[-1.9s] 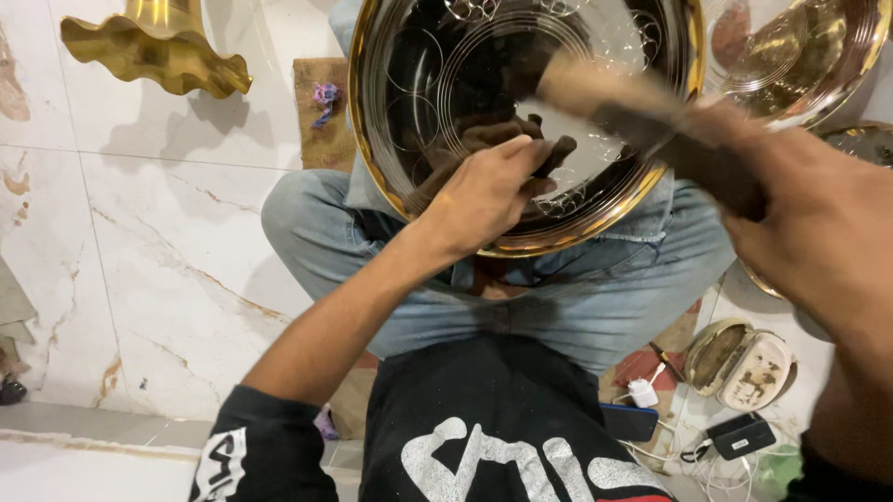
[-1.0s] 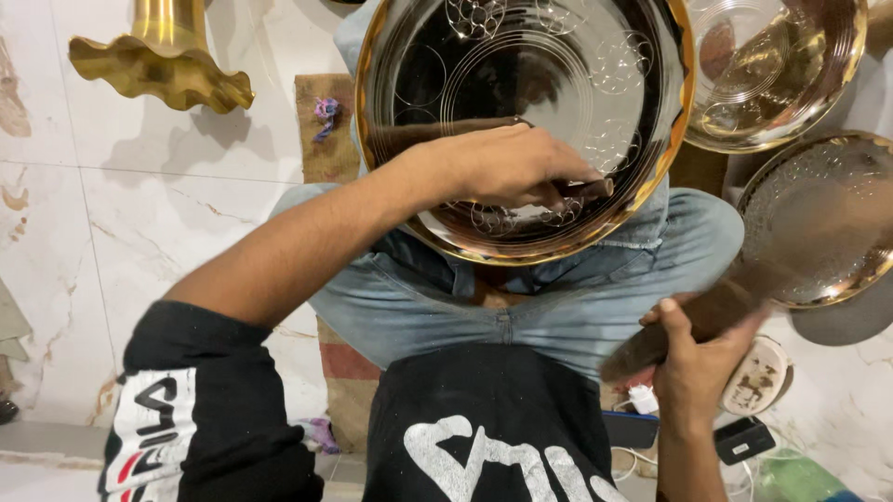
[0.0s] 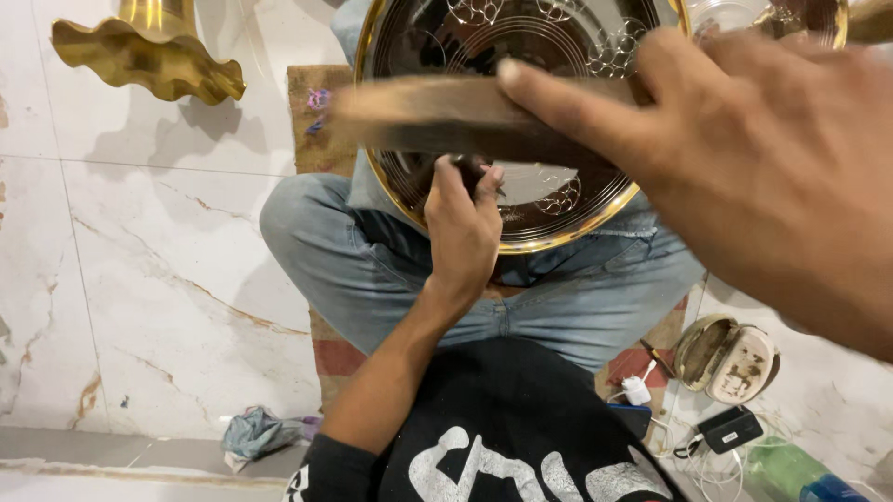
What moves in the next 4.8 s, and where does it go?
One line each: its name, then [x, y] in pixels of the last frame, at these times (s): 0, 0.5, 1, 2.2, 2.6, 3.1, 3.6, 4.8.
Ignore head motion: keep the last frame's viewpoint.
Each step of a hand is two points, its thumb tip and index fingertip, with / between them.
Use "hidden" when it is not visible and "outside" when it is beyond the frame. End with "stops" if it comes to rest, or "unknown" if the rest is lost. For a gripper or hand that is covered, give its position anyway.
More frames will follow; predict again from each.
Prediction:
wooden striking stick: [516, 119] [461, 68] [589, 91] [676, 260] [610, 295] [649, 247] [678, 210] [697, 234]
small metal punch: [470, 170] [465, 170] [506, 144] [573, 182] [568, 224] [582, 180] [387, 101] [561, 168]
left hand: [500, 169]/[480, 164] [498, 167]/[475, 164] [524, 164]/[508, 148] [550, 197]/[601, 170] [552, 225]/[602, 224] [549, 196]/[599, 170] [428, 103]/[410, 68] [543, 198]/[582, 149]
right hand: [675, 146]/[557, 84] [625, 149]/[561, 28] [689, 164]/[661, 84] [629, 291]/[689, 244] [590, 327]/[651, 301] [631, 296]/[715, 253] [606, 256]/[696, 192] [637, 279]/[722, 227]

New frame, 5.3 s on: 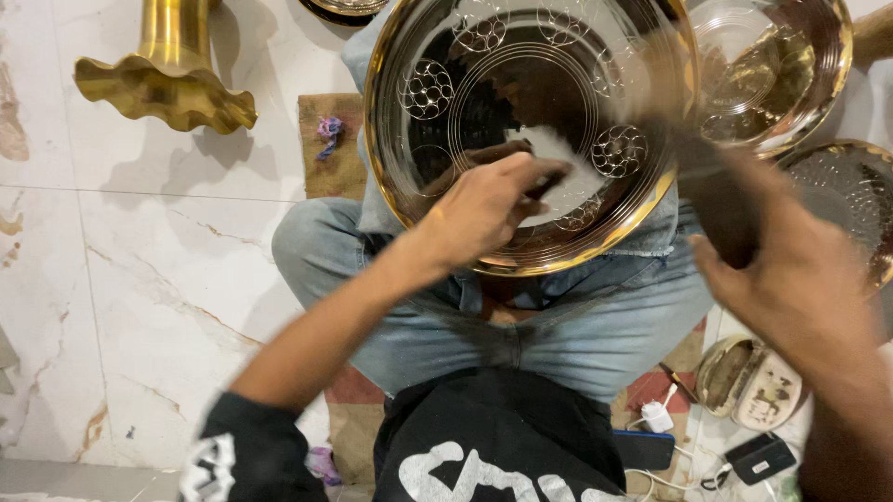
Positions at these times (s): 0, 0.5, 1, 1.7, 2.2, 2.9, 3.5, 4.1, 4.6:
wooden striking stick: [705, 174] [495, 126] [658, 218] [751, 323] [735, 244] [501, 126] [507, 88] [623, 153] [771, 270]
small metal punch: [546, 181] [472, 198] [556, 190] [588, 218] [578, 186] [479, 197] [467, 198] [511, 178] [577, 195]
left hand: [542, 206]/[567, 163] [503, 199]/[472, 193] [554, 205]/[572, 162] [560, 238]/[619, 221] [543, 206]/[592, 175] [505, 199]/[485, 194] [500, 192]/[475, 191] [525, 187]/[518, 166] [552, 216]/[585, 188]
right hand: [697, 243]/[737, 154] [648, 181]/[551, 64] [700, 287]/[714, 199] [687, 319]/[771, 296] [682, 275]/[744, 215] [677, 192]/[566, 89] [615, 167]/[564, 75] [728, 200]/[681, 135] [704, 260]/[803, 228]

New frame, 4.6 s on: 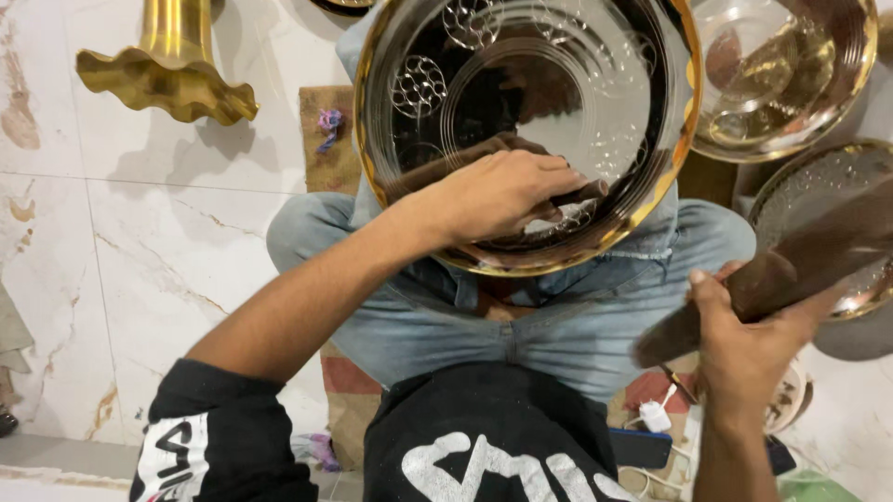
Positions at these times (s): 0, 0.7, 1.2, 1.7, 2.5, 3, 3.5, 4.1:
wooden striking stick: [774, 276] [712, 235] [665, 218] [807, 108] [547, 159] [527, 66] [627, 132] [750, 305]
small metal punch: [578, 194] [561, 181] [562, 191] [506, 173] [461, 194] [471, 179] [521, 168] [588, 234]
left hand: [551, 215]/[586, 187] [545, 209]/[580, 160] [547, 219]/[574, 187] [515, 201]/[511, 160] [489, 194]/[475, 189] [501, 187]/[478, 171] [528, 193]/[525, 155] [556, 253]/[604, 230]
right hand: [705, 263]/[810, 233] [664, 303]/[743, 245] [681, 278]/[709, 208] [706, 171]/[850, 45] [682, 192]/[563, 125] [639, 170]/[603, 56] [730, 206]/[687, 100] [650, 319]/[701, 299]

